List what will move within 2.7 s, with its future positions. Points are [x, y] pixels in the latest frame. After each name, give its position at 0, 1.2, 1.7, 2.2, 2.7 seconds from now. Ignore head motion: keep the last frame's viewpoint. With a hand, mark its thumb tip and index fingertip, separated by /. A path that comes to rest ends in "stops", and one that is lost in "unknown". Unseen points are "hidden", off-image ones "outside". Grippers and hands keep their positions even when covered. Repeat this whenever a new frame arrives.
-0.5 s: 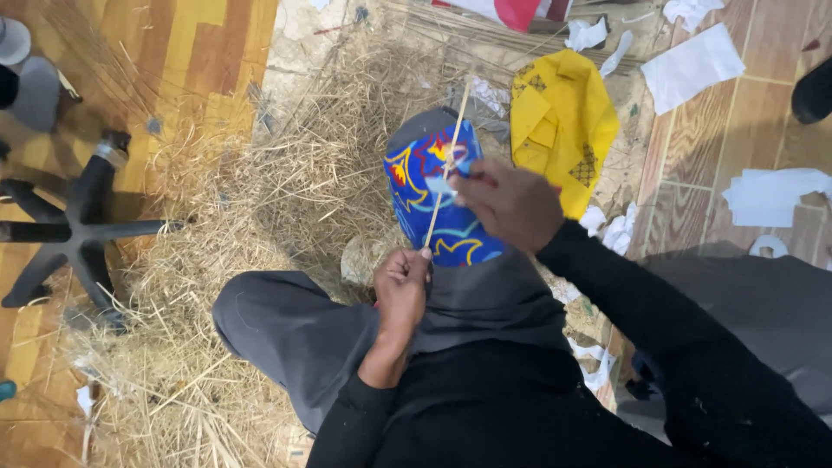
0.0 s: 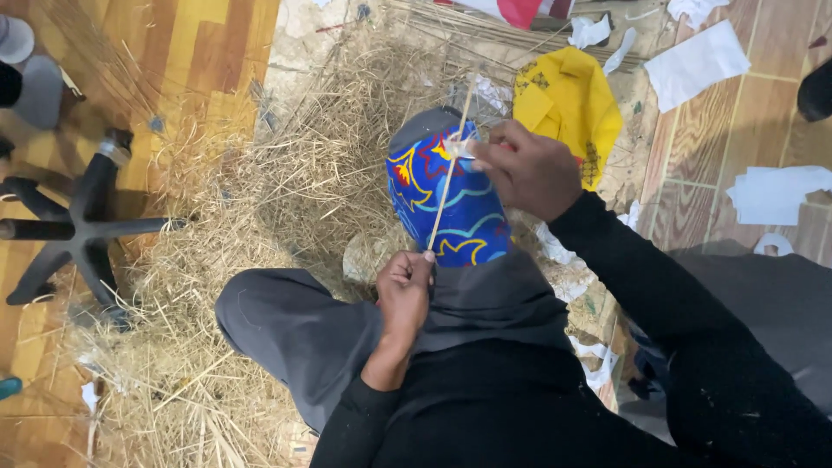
small shiny scraper blade: [460, 148] [452, 172] [449, 162] [471, 123] [499, 59]
left hand: [428, 256]/[431, 271] [426, 267]/[428, 283] [426, 267]/[429, 283] [425, 269]/[427, 284] [420, 271]/[423, 282]
right hand: [477, 167]/[478, 158] [471, 171]/[474, 163] [469, 176]/[463, 164] [479, 144]/[490, 147] [517, 76]/[513, 65]

